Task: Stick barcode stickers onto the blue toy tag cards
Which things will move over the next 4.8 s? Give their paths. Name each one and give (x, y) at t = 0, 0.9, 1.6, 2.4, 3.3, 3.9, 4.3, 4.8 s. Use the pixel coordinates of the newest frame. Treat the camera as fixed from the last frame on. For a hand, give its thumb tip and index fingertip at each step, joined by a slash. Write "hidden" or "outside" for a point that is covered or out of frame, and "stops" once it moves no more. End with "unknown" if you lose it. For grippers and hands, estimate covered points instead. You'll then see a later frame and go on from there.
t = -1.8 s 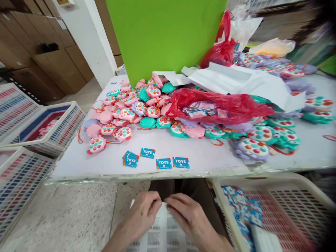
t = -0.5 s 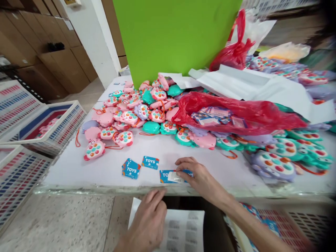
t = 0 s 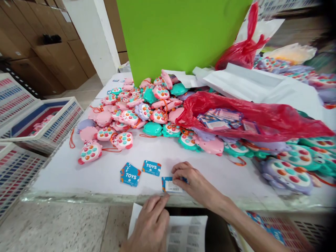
white barcode sticker sheet: (176, 232) (176, 232) (178, 232) (181, 235) outside outside outside outside
left hand: (161, 221)/(170, 223) (160, 221)/(169, 221) (170, 221)/(176, 213) (166, 223)/(175, 217) (170, 235)/(173, 232) (179, 237)/outside (179, 234)/(179, 251) (177, 234)/outside
right hand: (174, 179)/(174, 186) (174, 178)/(174, 186) (175, 178)/(174, 185) (178, 175)/(174, 161) (197, 233)/(195, 245) (197, 250)/(183, 243) (203, 251)/(192, 237) outside/(204, 243)

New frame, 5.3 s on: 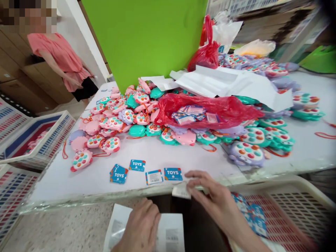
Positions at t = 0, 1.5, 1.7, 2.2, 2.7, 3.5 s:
white barcode sticker sheet: (162, 232) (146, 214) (146, 213) (147, 215) stops
white barcode sticker: (181, 190) (173, 176) stops
left hand: (157, 214)/(160, 226) (171, 205)/(176, 206) (171, 205)/(176, 207) (168, 207)/(176, 206) (168, 204)/(176, 203) (170, 207)/(177, 200)
right hand: (189, 189)/(186, 192) (177, 171)/(176, 175) (177, 171)/(176, 175) (177, 171)/(176, 175) (178, 167)/(174, 158) (180, 170)/(177, 158)

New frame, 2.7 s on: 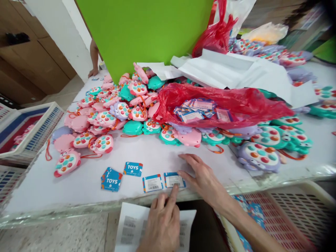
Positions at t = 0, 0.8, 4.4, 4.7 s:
white barcode sticker sheet: (143, 228) (142, 230) hidden (108, 246)
blue TOYS tag card: (133, 169) (133, 169) (135, 173) (141, 178)
right hand: (179, 172)/(175, 161) (182, 175)/(178, 161) (141, 178)/(139, 169) (151, 178)/(142, 175)

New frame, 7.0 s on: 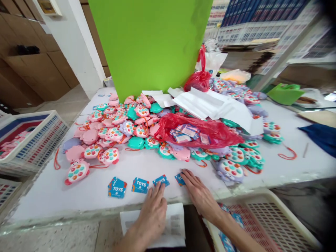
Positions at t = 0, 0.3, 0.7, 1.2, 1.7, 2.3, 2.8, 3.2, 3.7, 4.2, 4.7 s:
white barcode sticker sheet: (167, 224) (167, 228) (145, 228) (137, 231) (137, 231) (152, 233) (155, 232) (154, 238) (150, 246) outside outside
blue TOYS tag card: (181, 179) (178, 184) (179, 184) (179, 184) (179, 184) (174, 185) (176, 187) (179, 189) stops
blue TOYS tag card: (161, 182) (164, 187) (159, 190) hidden hidden (163, 190) stops
blue TOYS tag card: (140, 185) (140, 185) (141, 185) (143, 187) (141, 186) (145, 189) (145, 191) stops
blue TOYS tag card: hidden hidden hidden (136, 186) (134, 187) (126, 190) stops
left hand: (161, 211)/(165, 206) (161, 213)/(166, 205) (137, 214)/(142, 212) (128, 219)/(134, 213) (130, 219)/(136, 210) (142, 220)/(148, 216) (145, 222)/(150, 219) (146, 222)/(152, 226) outside/(104, 231) outside/(121, 245) outside
right hand: (191, 186)/(180, 174) (183, 191)/(177, 179) (164, 198)/(157, 185) (163, 194)/(148, 187) (159, 193)/(145, 188) (178, 199)/(170, 185) (172, 205)/(173, 187) (167, 220)/(163, 205) (176, 219)/(177, 228) (184, 227)/(184, 232) (198, 236)/(192, 221)

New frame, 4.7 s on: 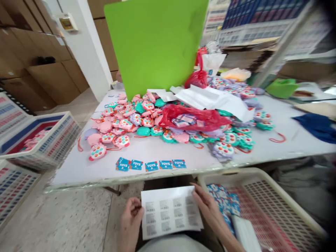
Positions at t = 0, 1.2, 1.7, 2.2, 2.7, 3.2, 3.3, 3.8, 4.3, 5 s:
white barcode sticker sheet: (170, 211) (165, 208) (169, 212) (160, 227) (173, 221) (179, 211) (183, 213) (188, 216) stops
left hand: (145, 207)/(142, 205) (142, 197)/(139, 192) (140, 200)/(138, 197) (129, 219)/(128, 221) (174, 206)/(175, 210) (178, 202)/(181, 204) (180, 202)/(183, 205) (176, 200)/(178, 204) (174, 202)/(171, 206) (183, 202)/(182, 211)
right hand: (194, 193)/(191, 186) (195, 195)/(190, 186) (192, 197)/(189, 192) (185, 204)/(184, 209) (184, 203)/(185, 214) (192, 195)/(191, 205) (192, 198)/(191, 205) (196, 200)/(196, 209) (198, 204)/(200, 215) (186, 205)/(185, 211)

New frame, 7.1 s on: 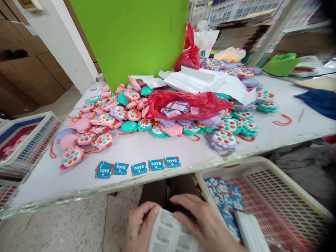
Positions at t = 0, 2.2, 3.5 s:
white barcode sticker sheet: (172, 235) hidden (177, 192)
white barcode sticker: hidden (165, 209) (175, 161)
right hand: (180, 211)/(172, 203) (171, 201)/(170, 202) (175, 155)/(178, 161)

